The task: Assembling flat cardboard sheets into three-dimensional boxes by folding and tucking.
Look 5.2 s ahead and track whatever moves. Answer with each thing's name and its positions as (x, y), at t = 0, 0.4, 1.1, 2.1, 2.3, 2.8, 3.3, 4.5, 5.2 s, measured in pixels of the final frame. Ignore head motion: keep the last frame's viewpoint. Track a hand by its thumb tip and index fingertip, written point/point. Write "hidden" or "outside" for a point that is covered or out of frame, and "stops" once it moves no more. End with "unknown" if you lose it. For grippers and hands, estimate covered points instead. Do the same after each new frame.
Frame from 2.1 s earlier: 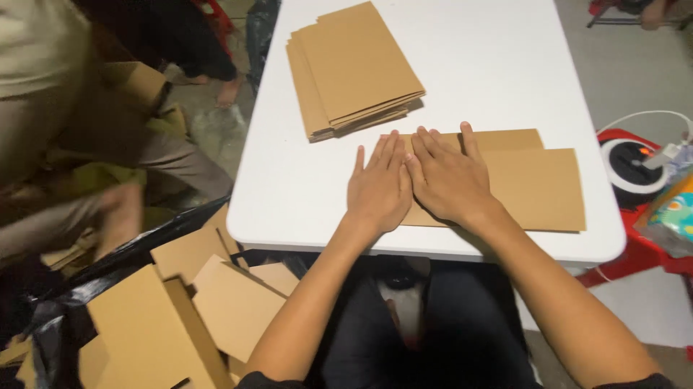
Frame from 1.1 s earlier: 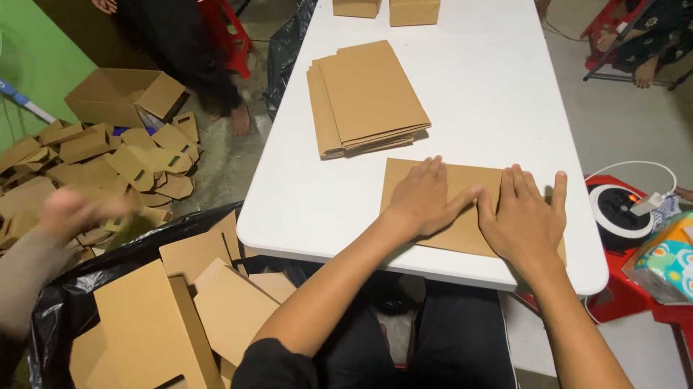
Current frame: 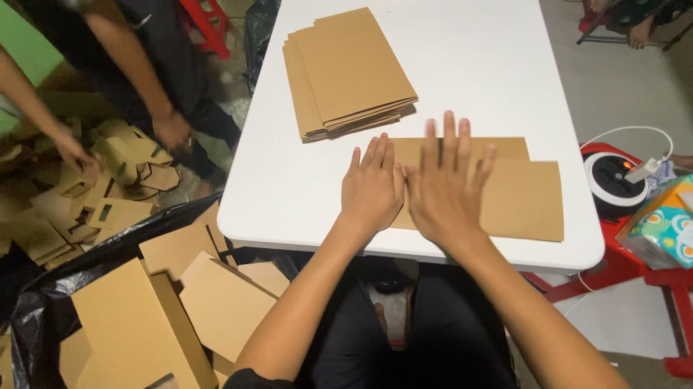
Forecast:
brown cardboard box with window: (466, 188) (451, 187) (461, 185) outside outside outside outside outside outside
left hand: (399, 167)/(389, 141) (400, 167)/(392, 142) (409, 164)/(400, 139) outside outside outside outside outside outside
right hand: (410, 167)/(430, 121) (509, 165)/(545, 125) (455, 228)/(479, 175) outside outside outside outside outside outside

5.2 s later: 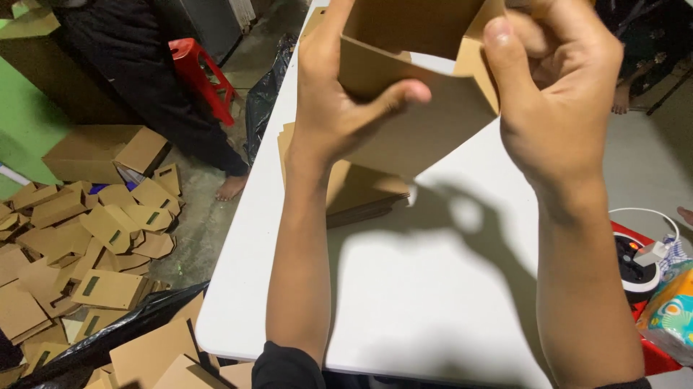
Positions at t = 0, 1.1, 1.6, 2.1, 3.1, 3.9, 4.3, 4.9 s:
brown cardboard box with window: (412, 86) (453, 140) (418, 115) (401, 119) (395, 106) (413, 112) (412, 107) (413, 107)
left hand: (424, 94)/(388, 4) (426, 113)/outside (376, 63)/outside (361, 9)/outside (354, 15)/outside (347, 13)/(384, 8) (344, 26)/(377, 1) (316, 18)/(362, 20)
right hand: (494, 19)/(494, 7) outside (480, 53)/outside (467, 52)/outside (459, 48)/(459, 42) (441, 59)/(483, 34) (429, 63)/(475, 61) (441, 81)/outside

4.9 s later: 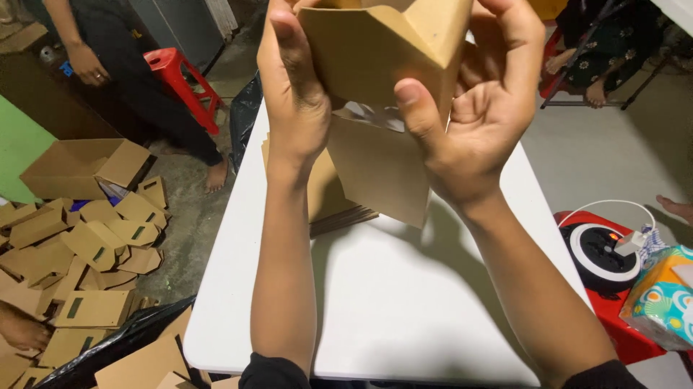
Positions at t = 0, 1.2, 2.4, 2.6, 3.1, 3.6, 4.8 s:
brown cardboard box with window: (384, 108) (378, 97) (406, 166) (404, 176) (394, 190) (373, 113) (423, 177)
left hand: (279, 24)/(331, 25) (328, 54)/outside (393, 89)/(398, 104) (390, 94)/(382, 123) (388, 111)/(380, 138) (328, 35)/(337, 58) (412, 87)/(402, 103)
right hand: (409, 82)/outside (456, 41)/(424, 34) (436, 91)/(444, 110) (430, 104)/(478, 130) (427, 148)/(490, 167) (411, 122)/(417, 124) (468, 91)/(494, 117)

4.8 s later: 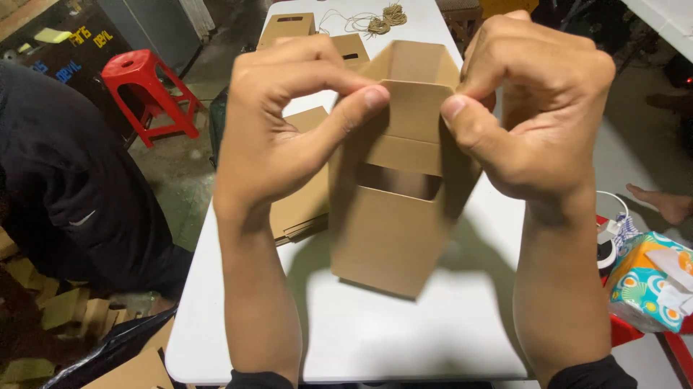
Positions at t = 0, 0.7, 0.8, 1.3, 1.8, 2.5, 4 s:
brown cardboard box with window: (401, 178) (444, 257) (443, 262) (459, 270) (457, 266) (450, 263) (434, 274)
left hand: (385, 87)/(377, 103) (404, 325)/(386, 332) (404, 367)/(386, 343) (445, 329)/(438, 278) (441, 313)/(442, 280) (436, 312)/(446, 289) (378, 339)/(367, 304)
right hand: (442, 90)/(469, 115) (475, 310)/(469, 310) (459, 380)/(468, 344) (470, 325)/(469, 291) (467, 321)/(468, 288) (462, 312)/(453, 296) (426, 376)/(412, 327)

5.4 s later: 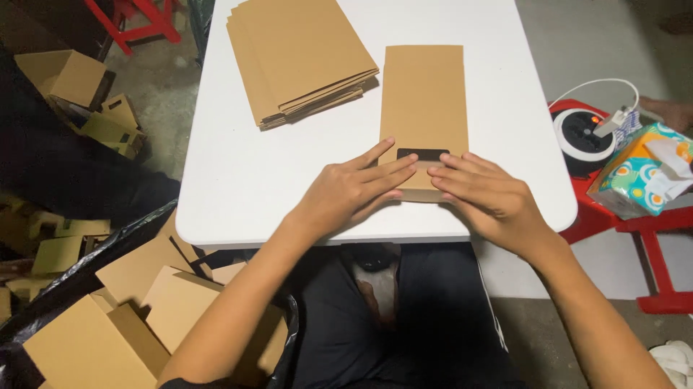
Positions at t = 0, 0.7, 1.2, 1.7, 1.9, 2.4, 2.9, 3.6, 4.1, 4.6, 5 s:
brown cardboard box with window: (423, 122) (424, 120) (424, 121) (425, 120) (421, 127) (182, 228) (82, 327) (82, 332) (24, 336) (42, 321) (42, 321)
left hand: (402, 196)/(417, 170) (409, 194)/(417, 166) (405, 193)/(417, 171) (400, 193)/(417, 172) (402, 174)/(362, 133) (143, 349)/(116, 318) outside/(18, 387) outside outside (225, 281)/(240, 267) (280, 84)/(260, 61)
right hand: (438, 192)/(428, 183) (440, 200)/(432, 180) (451, 195)/(431, 182) (458, 198)/(433, 172) (473, 160)/(468, 151) (403, 283)/(402, 218) (272, 347)/(266, 312) outside/(39, 346) (10, 315)/(11, 296) (336, 40)/(379, 41) (341, 74)/(354, 51)

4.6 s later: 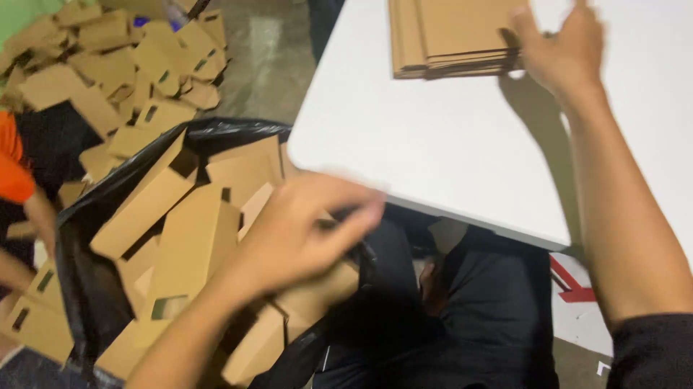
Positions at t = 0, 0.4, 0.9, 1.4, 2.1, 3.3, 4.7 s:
brown cardboard box with window: (471, 26) (473, 5) (471, 28) (478, 46) outside (635, 36) (530, 148)
left hand: (375, 215)/(382, 207) (447, 37)/(429, 6) (377, 87)/(369, 67) (305, 90)/(310, 78) outside (629, 58)/outside (528, 200)/(615, 121)
right hand: (514, 6)/(556, 21) (509, 45)/(529, 24) (511, 40)/(536, 21) (509, 44)/(529, 26) outside (574, 110)/outside (605, 207)/(623, 129)

